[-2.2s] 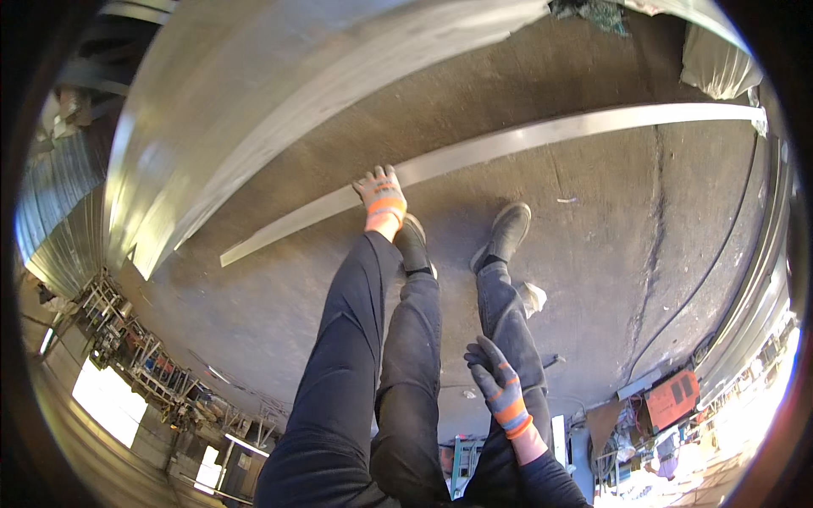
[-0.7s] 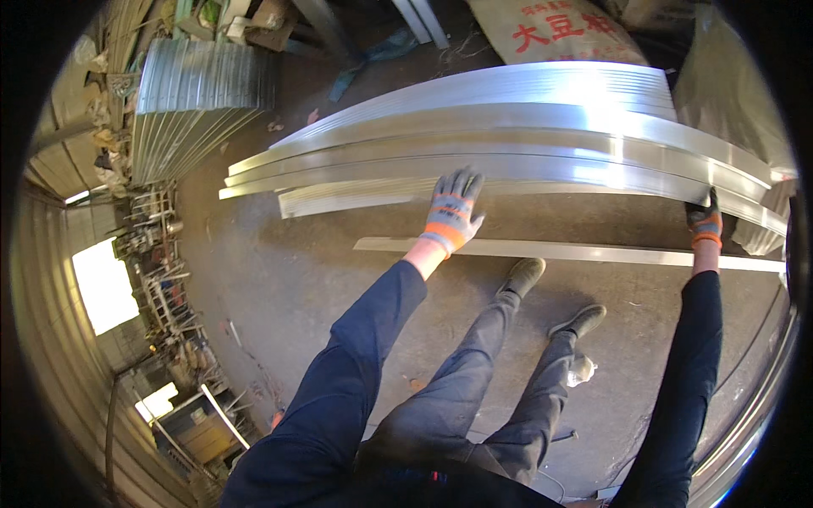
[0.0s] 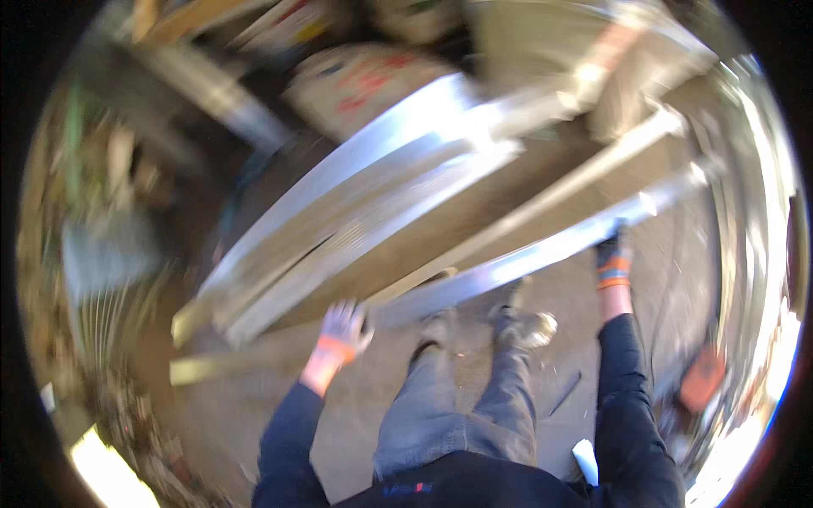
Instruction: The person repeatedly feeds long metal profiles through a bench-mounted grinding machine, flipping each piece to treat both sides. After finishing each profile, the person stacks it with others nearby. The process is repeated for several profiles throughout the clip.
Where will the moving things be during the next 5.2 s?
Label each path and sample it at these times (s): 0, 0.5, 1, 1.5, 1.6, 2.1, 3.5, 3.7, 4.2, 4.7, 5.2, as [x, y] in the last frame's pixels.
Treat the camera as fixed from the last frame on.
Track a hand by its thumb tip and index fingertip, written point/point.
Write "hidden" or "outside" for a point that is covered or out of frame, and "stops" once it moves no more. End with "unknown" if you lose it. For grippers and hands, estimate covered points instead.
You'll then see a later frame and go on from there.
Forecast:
long silver rectangular metal tube: [476, 281] [587, 403] outside outside outside outside outside outside outside outside outside
left hand: [373, 327]/[364, 303] [550, 456]/[578, 416] outside outside outside outside outside outside outside outside outside
right hand: [619, 226]/[606, 219] [417, 445]/[413, 428] outside outside outside outside outside outside outside stops

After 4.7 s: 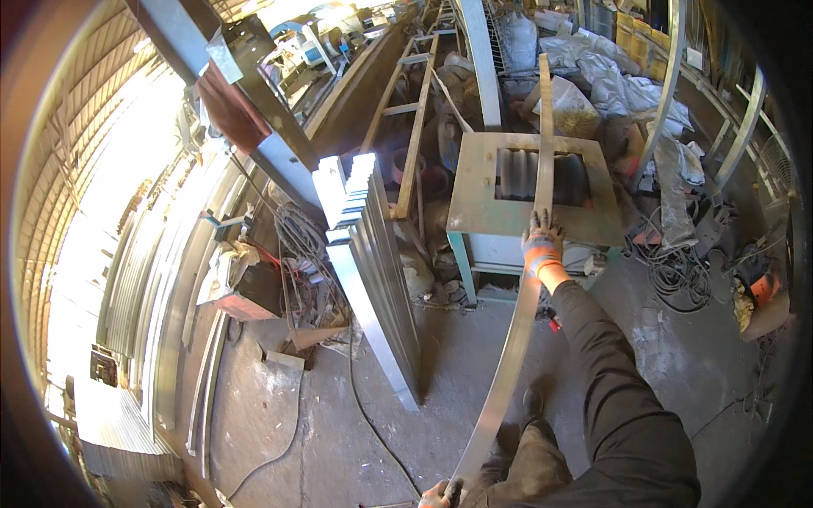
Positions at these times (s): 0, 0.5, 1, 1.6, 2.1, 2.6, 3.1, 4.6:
long silver rectangular metal tube: [518, 340] [501, 463] outside outside outside outside [477, 483] [545, 302]
left hand: [461, 484]/[459, 481] outside outside outside outside outside outside [524, 453]/[501, 427]
right hand: [527, 231]/[537, 211] [522, 352]/[536, 326] [503, 487]/[521, 465] outside outside outside [504, 371]/[531, 338] [541, 198]/[548, 180]

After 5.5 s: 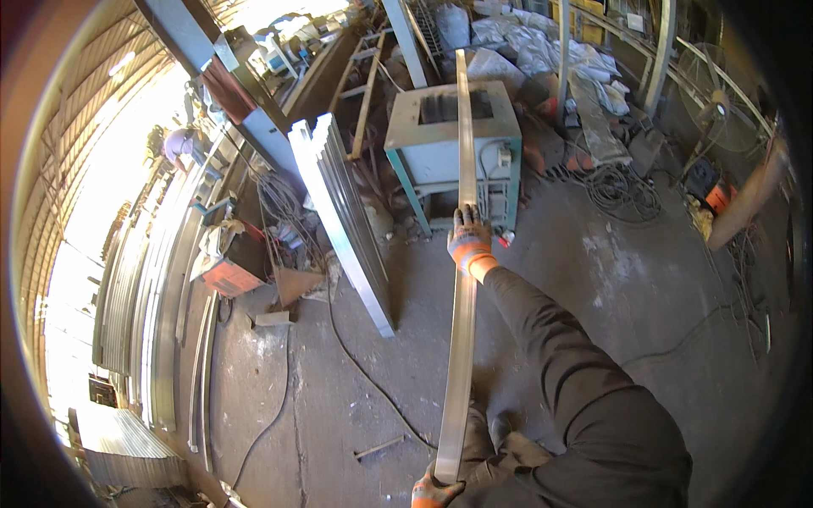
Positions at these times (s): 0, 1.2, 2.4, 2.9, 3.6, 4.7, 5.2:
long silver rectangular metal tube: [462, 324] outside [428, 251] [442, 154] [450, 133] [454, 283] [456, 377]
left hand: [457, 482]/[447, 467] outside [414, 394]/[392, 377] [445, 238]/[424, 230] [453, 194]/[435, 190] [462, 433]/[431, 415] outside/[428, 501]
right hand: [453, 230]/[460, 208] [405, 478]/[413, 458] [431, 186]/[434, 165] [439, 112]/[440, 99] [448, 97]/[452, 87] [448, 209]/[454, 185] [451, 286]/[460, 254]

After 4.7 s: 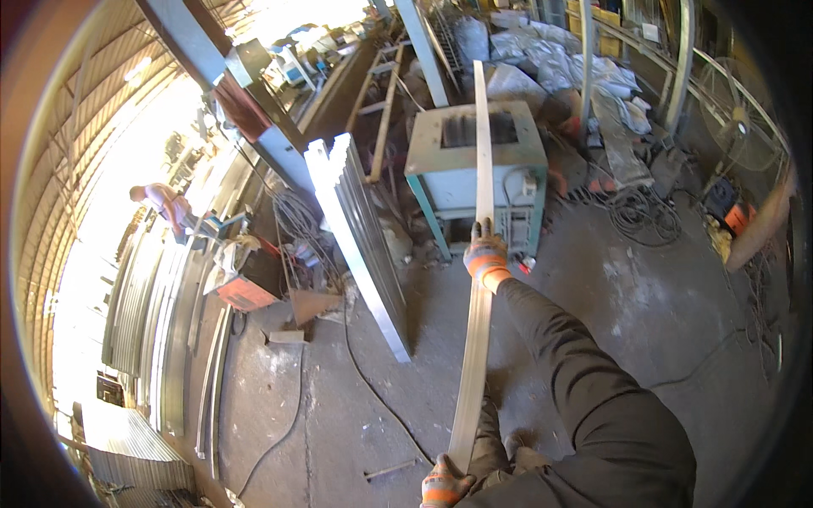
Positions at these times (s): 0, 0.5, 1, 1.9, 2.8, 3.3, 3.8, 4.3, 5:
long silver rectangular metal tube: [478, 330] [475, 426] outside outside [453, 307] [455, 190] [468, 153] [457, 216] [459, 374]
left hand: [476, 476]/[446, 457] outside outside outside [428, 442]/[410, 427] [451, 281]/[434, 271] [468, 219]/[452, 213] [452, 319]/[430, 311] outside/[429, 497]
right hand: [473, 248]/[479, 222] [474, 334]/[485, 302] [432, 471]/[441, 448] [420, 501]/[430, 481] [461, 231]/[459, 214] [455, 148]/[457, 130] [467, 114]/[471, 105] [462, 157]/[468, 144] [459, 289]/[468, 261]

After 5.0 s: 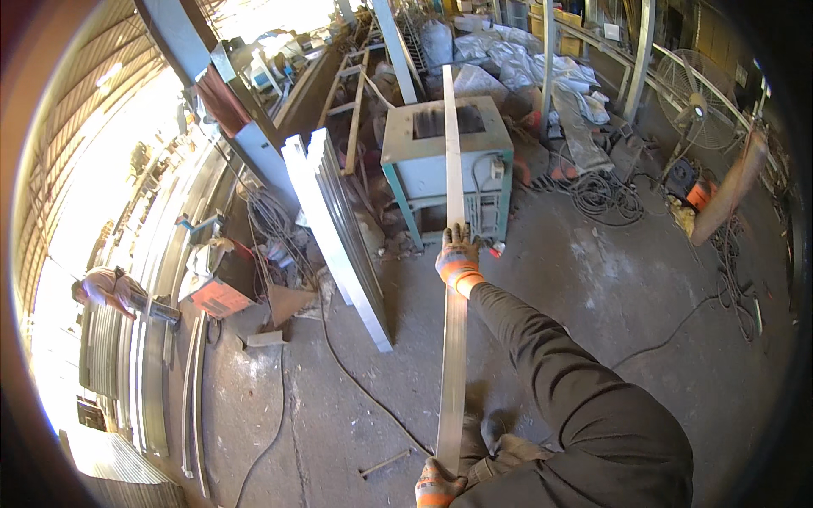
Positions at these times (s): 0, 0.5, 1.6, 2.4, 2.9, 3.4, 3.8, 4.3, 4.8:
long silver rectangular metal tube: [455, 330] [440, 452] [427, 465] [431, 272] [427, 183] [442, 173] [483, 172] [545, 143] hidden
left hand: [467, 479]/[442, 467] outside outside [424, 397]/[403, 380] [400, 287]/[386, 275] [405, 305]/[380, 301] [380, 371]/[357, 366] [416, 367]/[396, 357] [615, 289]/[611, 236]
right hand: [445, 252]/[451, 228] [432, 372]/[440, 343] [428, 431]/[433, 407] [426, 211]/[445, 186] [443, 153]/[433, 158] [449, 171]/[431, 181] [432, 259]/[424, 269] [539, 167]/[516, 151] unknown

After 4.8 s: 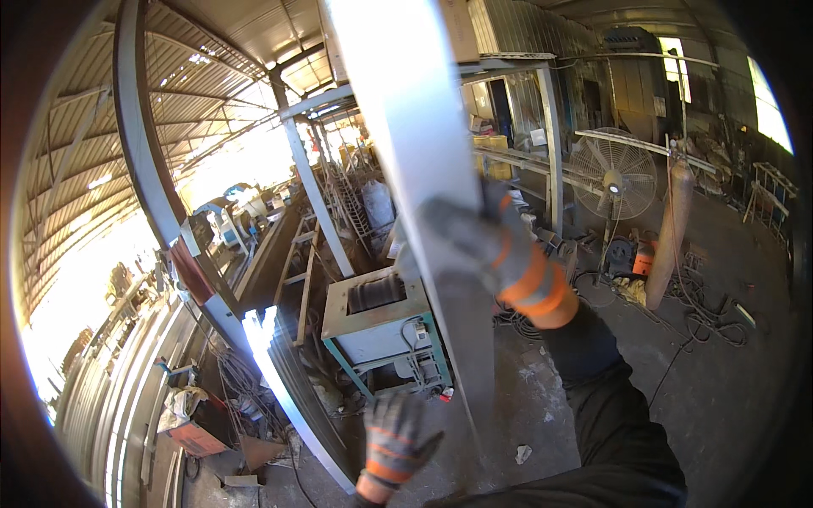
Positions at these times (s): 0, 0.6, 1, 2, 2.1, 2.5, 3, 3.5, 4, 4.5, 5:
long silver rectangular metal tube: [438, 216] [394, 469] [374, 475] [362, 375] [366, 359] [371, 323] [373, 322] [367, 381] [372, 454] outside outside
left hand: [439, 437]/[418, 404] outside outside [365, 408]/[367, 411] [368, 388]/[370, 391] [373, 339]/[376, 344] [374, 338]/[378, 343] [369, 410]/[374, 415] outside/[388, 504] outside outside
right hand: [429, 216]/[406, 183] [414, 476]/[378, 447] [379, 507]/[346, 494] [357, 328]/[359, 313] [363, 317]/[363, 304] [365, 281]/[363, 271] [362, 281]/[364, 270] [361, 331]/[364, 317] [361, 401]/[364, 382] [371, 474]/[372, 453] outside

